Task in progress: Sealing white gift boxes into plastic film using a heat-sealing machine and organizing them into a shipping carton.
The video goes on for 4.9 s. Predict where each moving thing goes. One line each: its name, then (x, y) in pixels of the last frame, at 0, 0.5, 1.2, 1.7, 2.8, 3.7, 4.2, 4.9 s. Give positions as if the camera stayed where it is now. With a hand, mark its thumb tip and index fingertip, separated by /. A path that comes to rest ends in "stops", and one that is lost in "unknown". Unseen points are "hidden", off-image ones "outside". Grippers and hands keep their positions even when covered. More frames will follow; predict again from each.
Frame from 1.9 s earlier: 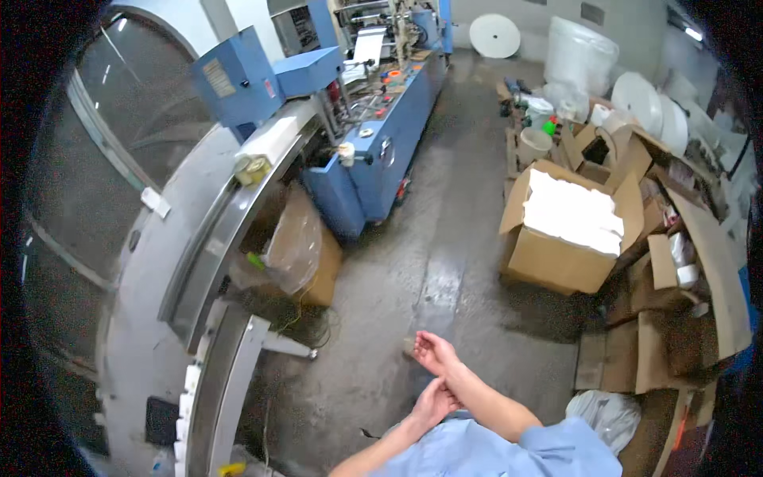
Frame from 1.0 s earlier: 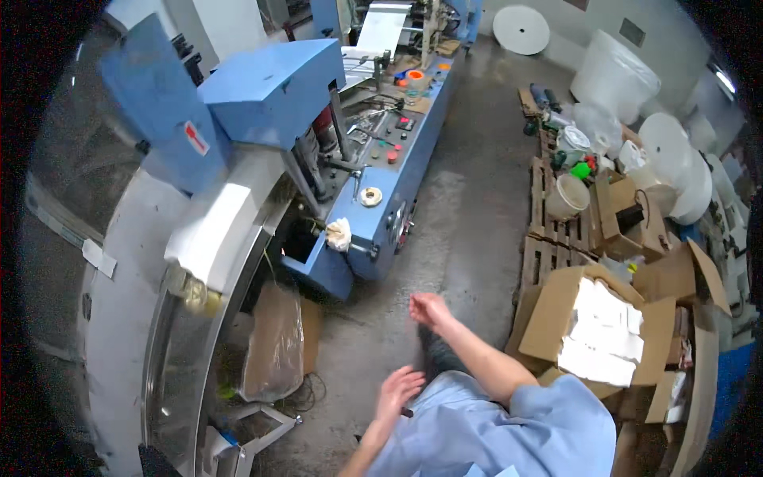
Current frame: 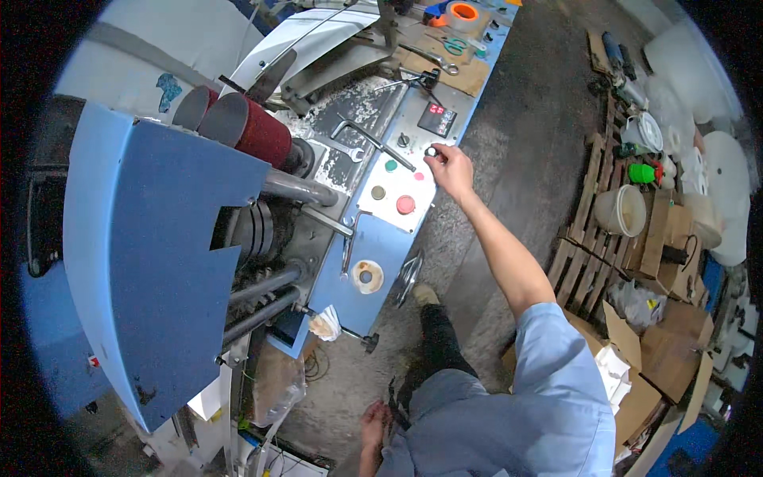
left hand: (386, 407)/(385, 402) (383, 413)/(384, 406) outside outside outside outside outside outside
right hand: (431, 160)/(437, 148) (435, 167)/(449, 146) (379, 423)/(379, 416) (379, 410)/(379, 408) outside outside outside outside

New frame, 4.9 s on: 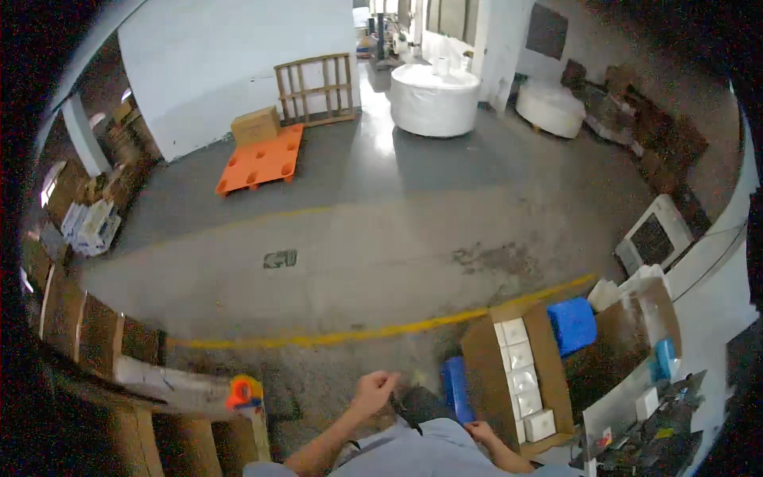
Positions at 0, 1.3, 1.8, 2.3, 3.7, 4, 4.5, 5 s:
left hand: (401, 378)/(399, 381) (503, 214)/(503, 217) (533, 240)/(532, 242) (553, 257)/(551, 256) (614, 380)/(616, 384) (595, 383)/(598, 386) (603, 363)/(602, 367) (646, 382)/(652, 387)
right hand: (467, 426)/(469, 429) (457, 268)/(453, 270) (489, 265)/(488, 265) (539, 278)/(537, 283) (613, 393)/(615, 400) (615, 394)/(616, 401) (621, 408)/(618, 416) (642, 384)/(639, 401)

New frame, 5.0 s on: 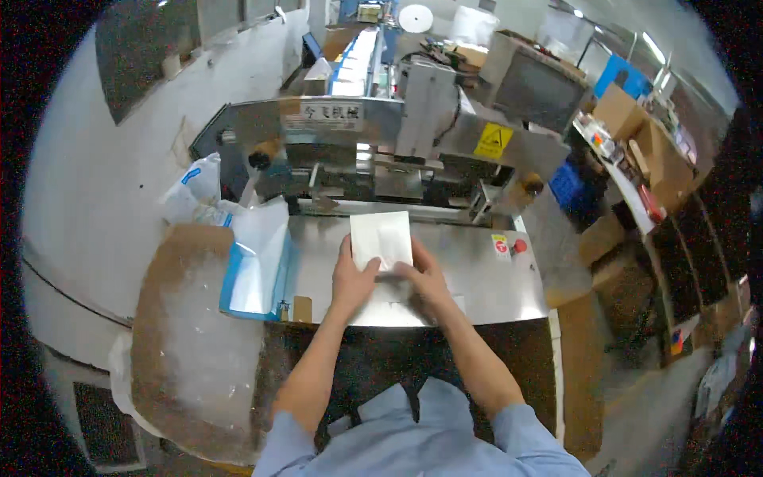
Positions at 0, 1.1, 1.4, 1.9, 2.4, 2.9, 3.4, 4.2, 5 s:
white box with gold logo: (381, 241) (464, 305) (412, 334) (457, 354) (580, 327) (556, 315) stops
clear plastic bag: hidden hidden hidden hidden hidden hidden (248, 261) (411, 340) (404, 314)
strip of clear film scrap: hidden (474, 345) (500, 329) hidden hidden hidden hidden hidden hidden
left hand: (374, 263)/(349, 240) (458, 304)/(436, 281) (400, 303)/(445, 290) (459, 342)/(459, 322) (438, 313)/(436, 314) (189, 330)/(185, 318) (239, 235)/(232, 235) (401, 337)/(396, 340) (383, 305)/(376, 303)
right hand: (393, 269)/(404, 242) (486, 344)/(483, 348) (506, 333)/(498, 335) (511, 349)/(500, 330) (585, 336)/(576, 336) (548, 335)/(545, 340) (563, 307)/(560, 301) (443, 327)/(441, 319) (448, 309)/(446, 308)

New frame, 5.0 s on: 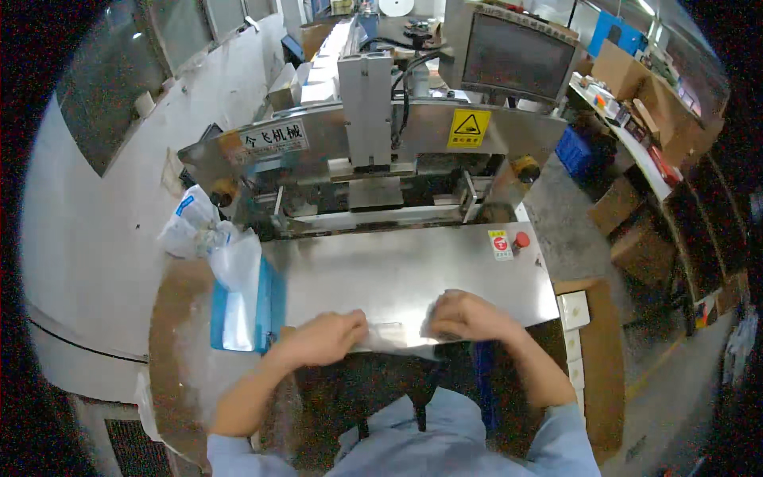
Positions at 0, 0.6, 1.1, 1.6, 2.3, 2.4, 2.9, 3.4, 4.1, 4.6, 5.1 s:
white box with gold logo: hidden hidden hidden hidden (379, 244) (379, 244) (379, 244) (384, 257) (498, 319) (576, 364) (576, 343)
clear plastic bag: (393, 337) (384, 227) (379, 250) (382, 244) (383, 243) (383, 243) hidden hidden hidden hidden hidden
left hand: (368, 332)/(364, 329) (364, 202)/(365, 194) (405, 319)/(382, 292) (405, 317)/(382, 292) (382, 310)/(352, 289) (380, 311)/(351, 289) (372, 301)/(345, 282) (367, 272)/(361, 258) (413, 262)/(414, 255) (337, 202)/(344, 199) (129, 308)/(140, 299)
right hand: (440, 330)/(440, 327) (412, 205)/(416, 204) (391, 228)/(391, 202) (390, 220)/(391, 196) (387, 202)/(402, 202) (399, 212)/(407, 200) (427, 276)/(436, 255) (405, 263)/(412, 236) (507, 323)/(507, 304) (582, 372)/(575, 378) (580, 349)/(578, 351)

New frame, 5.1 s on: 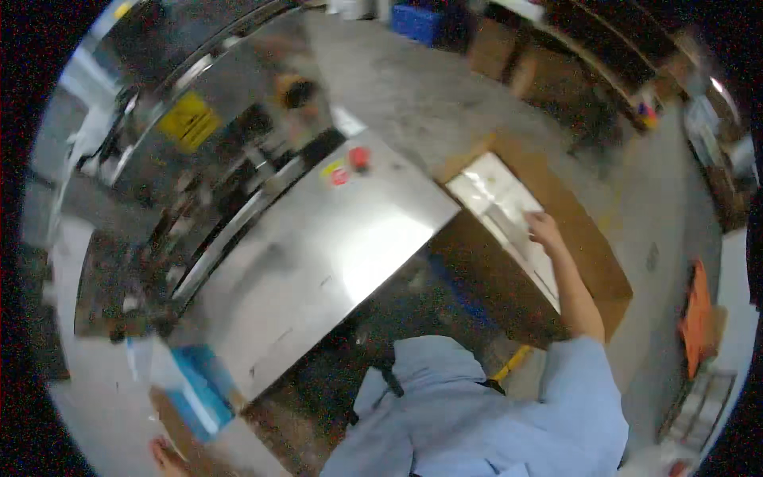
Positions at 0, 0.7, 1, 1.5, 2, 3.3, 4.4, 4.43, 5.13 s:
clear plastic bag: hidden (189, 376) (221, 377) (318, 372) (339, 363) (232, 263) (244, 259) (244, 260) (233, 266)
left hand: (155, 457)/(153, 443) (166, 381)/(167, 385) (200, 375)/(189, 365) (308, 377)/(300, 372) (340, 386)/(338, 377) (198, 253)/(192, 249) (298, 314)/(264, 302) (296, 314)/(261, 304) (273, 325)/(230, 330)
right hand: (527, 215)/(528, 216) (456, 201)/(446, 189) (331, 303)/(305, 254) (330, 369)/(329, 361) (361, 365)/(362, 356) (220, 213)/(227, 204) (222, 233)/(221, 213) (221, 232)/(222, 213) (258, 251)/(258, 220)

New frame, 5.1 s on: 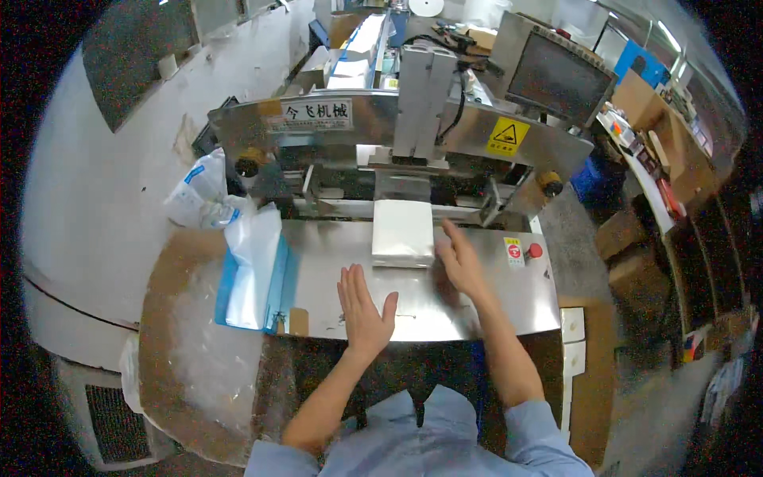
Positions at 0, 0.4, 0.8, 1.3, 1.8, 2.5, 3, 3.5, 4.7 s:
white box with gold logo: (402, 233) (402, 233) (400, 237) (451, 287) (578, 336) hidden hidden hidden hidden
left hand: (396, 297)/(359, 270) (391, 276)/(359, 252) (394, 257)/(381, 237) (433, 291)/(432, 277) (414, 239)/(401, 228) (373, 225)/(364, 219) (402, 219)/(395, 222) (184, 301)/(185, 303) (408, 370)/(403, 371)
right hand: (439, 243)/(447, 223) (439, 262)/(449, 245) (423, 246)/(432, 224) (461, 337)/(479, 306) (589, 364)/(579, 355) (543, 388)/(540, 390) (575, 362)/(574, 360) (545, 335)/(545, 326) (436, 363)/(441, 356)

